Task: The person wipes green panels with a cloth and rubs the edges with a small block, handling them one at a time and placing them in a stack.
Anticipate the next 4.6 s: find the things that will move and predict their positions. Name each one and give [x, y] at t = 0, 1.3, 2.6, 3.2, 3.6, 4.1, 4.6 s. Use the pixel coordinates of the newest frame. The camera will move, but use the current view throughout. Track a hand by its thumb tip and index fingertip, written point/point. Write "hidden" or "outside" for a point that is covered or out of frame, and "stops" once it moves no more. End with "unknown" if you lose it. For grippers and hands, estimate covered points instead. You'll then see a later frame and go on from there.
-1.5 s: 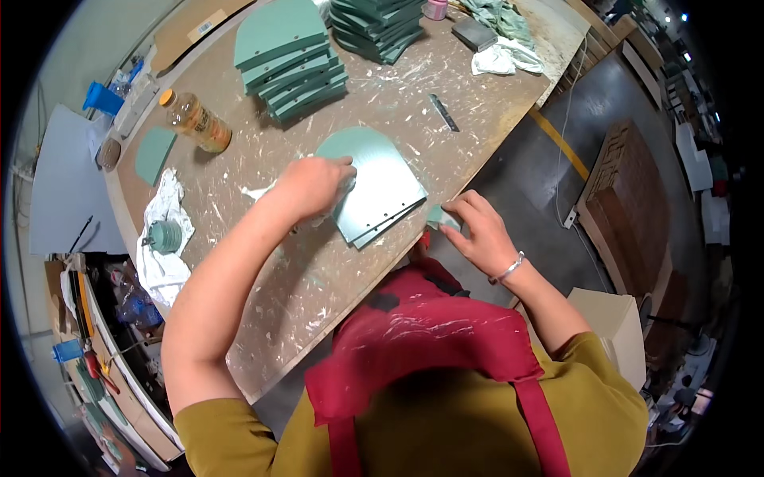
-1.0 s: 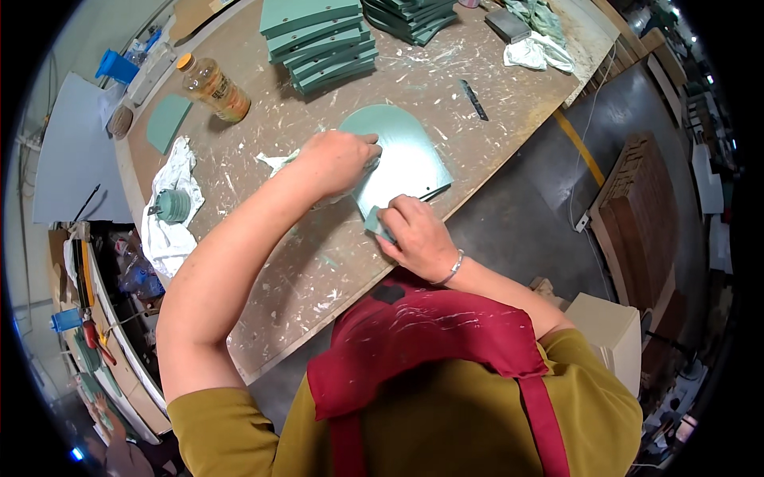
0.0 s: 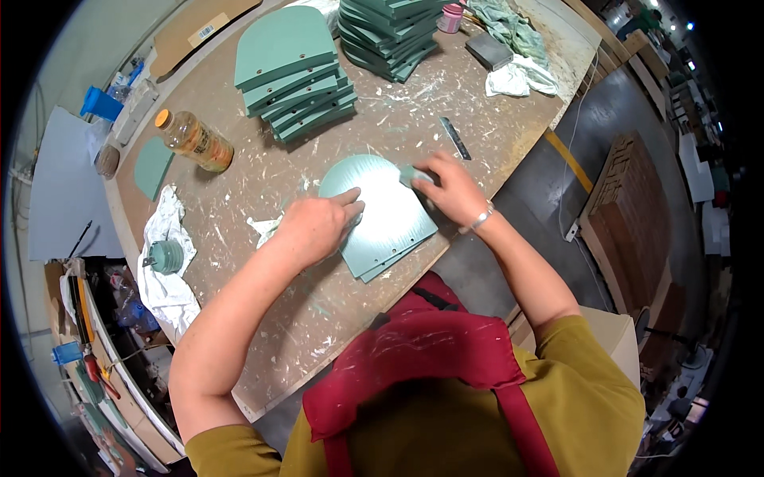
small green sanding block: [413, 178] [380, 196] [368, 215] [366, 215] [363, 219] [359, 222] [439, 126]
stained white wiping cloth: [270, 229] [333, 247] [334, 162] [375, 160] [387, 144] [397, 158] [295, 175]
left hand: [340, 231]/[355, 206] [339, 257]/[337, 239] [338, 148]/[329, 147] [375, 150]/[367, 143] [395, 146]/[380, 138] [398, 162]/[390, 150] [279, 140]/[281, 144]
right hand: [417, 183]/[418, 169] [385, 200]/[381, 187] [371, 223]/[370, 205] [366, 225]/[366, 206] [362, 228]/[363, 210] [359, 233]/[359, 211] [452, 127]/[439, 116]

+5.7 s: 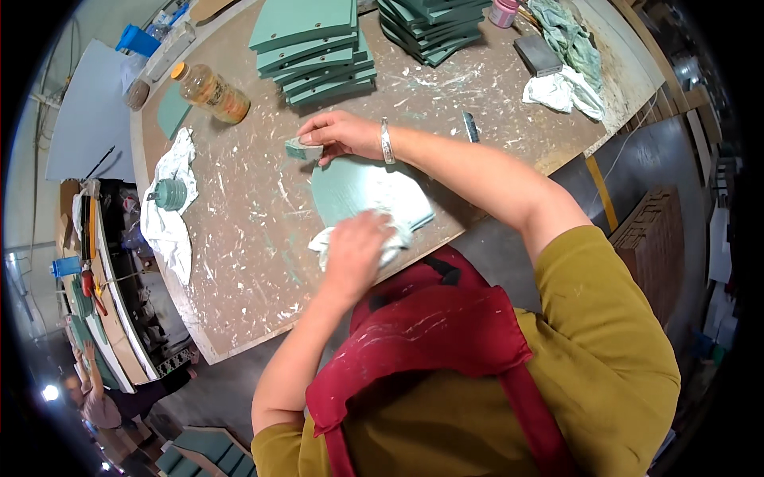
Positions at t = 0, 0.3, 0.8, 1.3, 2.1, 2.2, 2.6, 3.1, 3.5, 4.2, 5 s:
small green sanding block: [303, 149] [313, 135] [404, 168] [440, 116] [317, 218] [319, 198] [330, 173] [343, 153] [348, 142] [400, 126] [434, 168]
stained white wiping cloth: [368, 240] [331, 246] [266, 243] stops
green arched panel: [369, 199] [369, 199] [366, 195] [342, 164] [385, 160] [385, 168] [378, 187] [373, 192] [368, 191] [374, 183] [381, 186]
left hand: [381, 245]/[389, 230] [324, 248]/[323, 233] [346, 222]/[328, 235] [367, 202]/[347, 180] [431, 235]/[416, 194] [434, 234]/[419, 192] [431, 234]/[421, 192] [430, 237]/[419, 195] [425, 237]/[419, 198] [421, 236]/[420, 195] [382, 230]/[390, 181]
right hand: [302, 137]/[298, 141] [313, 122]/[307, 126] [414, 165]/[403, 158] [457, 116]/[446, 113] [326, 222]/[315, 213] [332, 206]/[321, 196] [342, 177]/[332, 166] [349, 156]/[354, 147] [346, 144]/[353, 133] [402, 128]/[411, 120] [438, 178]/[436, 156]

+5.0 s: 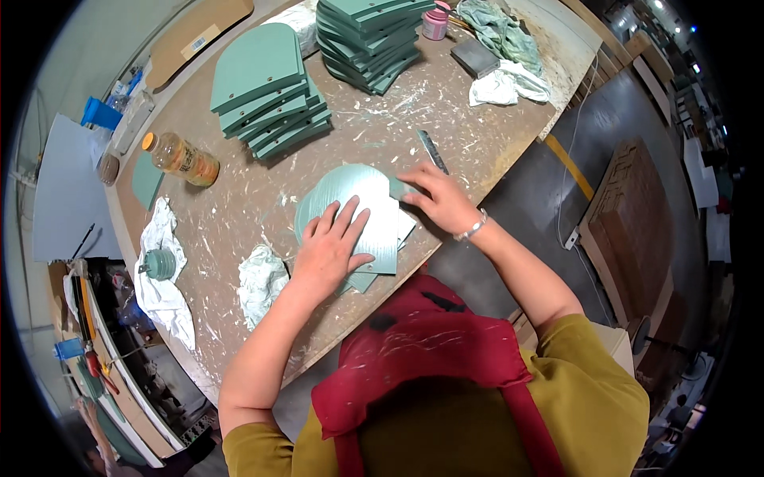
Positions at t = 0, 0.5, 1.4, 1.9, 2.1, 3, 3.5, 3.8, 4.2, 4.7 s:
small green sanding block: [402, 190] [409, 213] [374, 286] [354, 275] [339, 274] [375, 188] [366, 199] [364, 200] [354, 223] [350, 253]
stained white wiping cloth: [261, 283] [261, 283] [261, 283] [261, 283] [261, 283] [346, 275] [337, 256] [341, 246] [334, 231] [320, 173]
green arched panel: [357, 218] [364, 215] [364, 216] [376, 215] [382, 214] [365, 214] [365, 214] [365, 214] [358, 217] [360, 219]
left hand: [368, 259]/[365, 212] [377, 248]/[369, 206] [355, 235]/[372, 197] [368, 239]/[381, 198] [372, 239]/[387, 197] [347, 283]/[348, 250] [324, 261]/[326, 233] [335, 276]/[347, 246] [333, 258]/[341, 231] [324, 172]/[315, 157]
right hand: [407, 198]/[401, 178] [418, 223]/[410, 202] [377, 299]/[376, 277] [365, 288]/[358, 272] [350, 288]/[341, 268] [384, 183]/[375, 178] [369, 196]/[362, 189] [368, 199]/[361, 190] [361, 226]/[351, 211] [345, 260]/[342, 240]

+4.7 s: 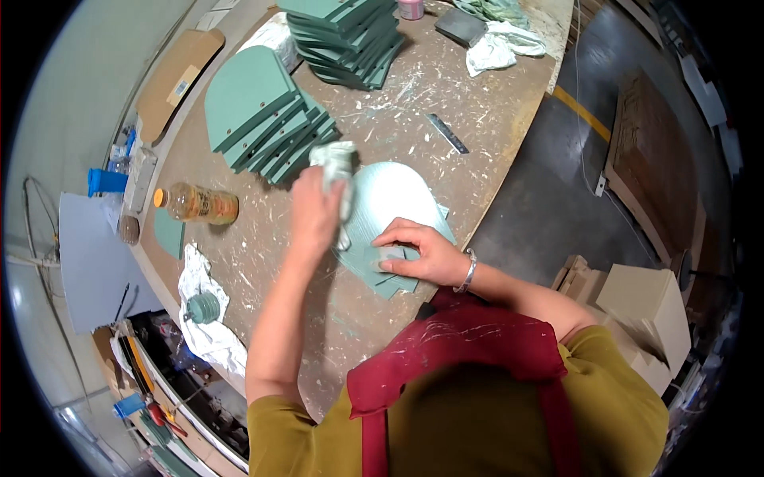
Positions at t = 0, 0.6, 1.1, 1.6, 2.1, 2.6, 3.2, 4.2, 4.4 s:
small green sanding block: [387, 258] [375, 265] [370, 267] [372, 264] [438, 209] [456, 208] [469, 168] [421, 199] [428, 217]
stained white wiping cloth: [337, 185] [435, 181] [446, 184] [449, 209] [298, 234] [290, 265] stops
green arched panel: [389, 221] [391, 233] [388, 226] [379, 229] [382, 230] [381, 218] [216, 114] [238, 103] [238, 103]
green arched panel: hidden hidden hidden hidden [416, 264] [416, 264] [416, 264] [381, 236] [378, 228]
left hand: [340, 183]/[327, 169] [421, 210]/[424, 189] [437, 198]/[441, 180] [450, 212]/[448, 196] [292, 260]/[277, 243] [412, 261]/[402, 220] [156, 158]/[168, 141] [379, 267]/[342, 252] [367, 251]/[339, 232]
right hand: [384, 267]/[376, 247] [377, 278]/[370, 256] [372, 280]/[365, 256] [373, 277]/[369, 251] [436, 219]/[427, 198] [468, 201]/[446, 186] [482, 165]/[458, 150] [423, 197]/[411, 188] [433, 213]/[420, 207]

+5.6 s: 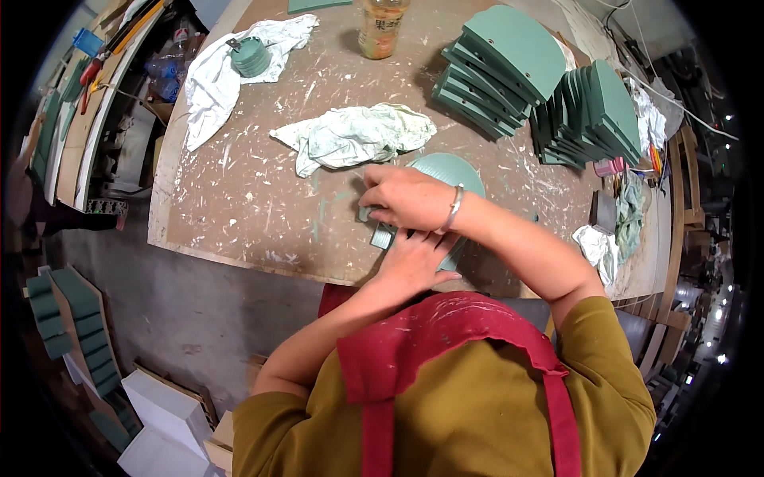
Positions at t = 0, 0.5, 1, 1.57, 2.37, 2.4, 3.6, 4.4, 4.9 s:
small green sanding block: [369, 213] [391, 176] [441, 151] [485, 185] [489, 208] [489, 200] [465, 298] [432, 265] [481, 272]
green arched panel: [439, 200] [419, 205] [425, 201] [440, 204] [442, 210] [443, 210] [443, 218] [444, 226] [445, 226]
left hand: [453, 278]/[454, 227] [444, 252]/[455, 215] [445, 250]/[458, 216] [442, 248]/[458, 214] [434, 232]/[447, 197] [431, 228]/[446, 193] [435, 218]/[457, 187] [446, 232]/[474, 208] [444, 232]/[472, 206]
right hand: [376, 218]/[366, 208] [398, 181]/[391, 167] [443, 155]/[441, 144] [484, 188]/[489, 184] [488, 221]/[493, 205] [492, 211]/[497, 194] [458, 308]/[475, 293] [421, 279]/[435, 267] [474, 281]/[489, 273]

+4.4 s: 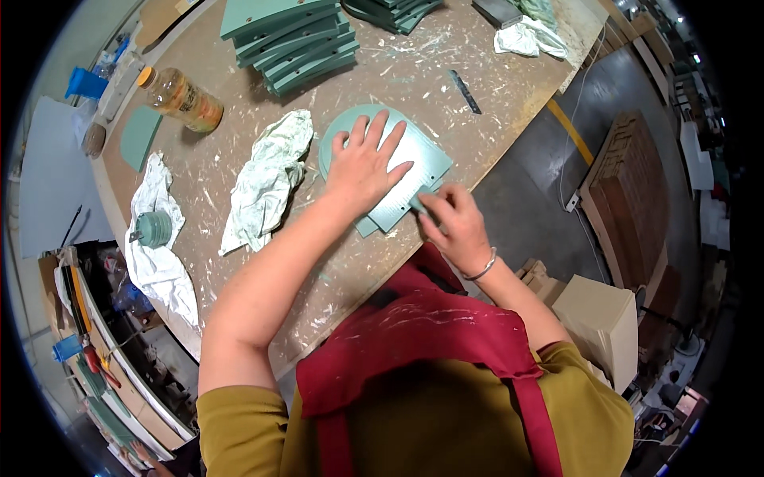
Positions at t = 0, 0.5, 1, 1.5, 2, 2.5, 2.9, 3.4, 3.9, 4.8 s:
small green sanding block: [421, 200] [463, 160] [407, 120] [395, 128] [397, 133] [344, 213] [339, 213] [329, 218] [405, 90] [427, 167]
stained white wiping cloth: [267, 180] [267, 180] [309, 149] [324, 221] [318, 126] [343, 100] [422, 115] [381, 91] [363, 180] [270, 215]
green arched panel: [390, 167] [391, 166] [379, 161] [379, 161] [379, 161] [388, 149] [396, 149] [396, 149] [396, 149] [382, 172]
left hand: [404, 165]/[400, 125] [402, 166]/[398, 125] [306, 170]/[301, 153] [328, 231]/[324, 206] [332, 143]/[314, 118] [344, 103]/[334, 99] [425, 137]/[419, 122] [384, 94]/[376, 88] [421, 205]/[432, 170] [354, 210]/[332, 220]
right hand: [427, 218]/[425, 199] [466, 172]/[468, 154] [415, 117]/[406, 108] [398, 126]/[392, 121] [402, 128]/[394, 122] [344, 225]/[334, 207] [341, 227]/[330, 199] [330, 230]/[322, 206] [414, 88]/[402, 79] [434, 165]/[424, 154]

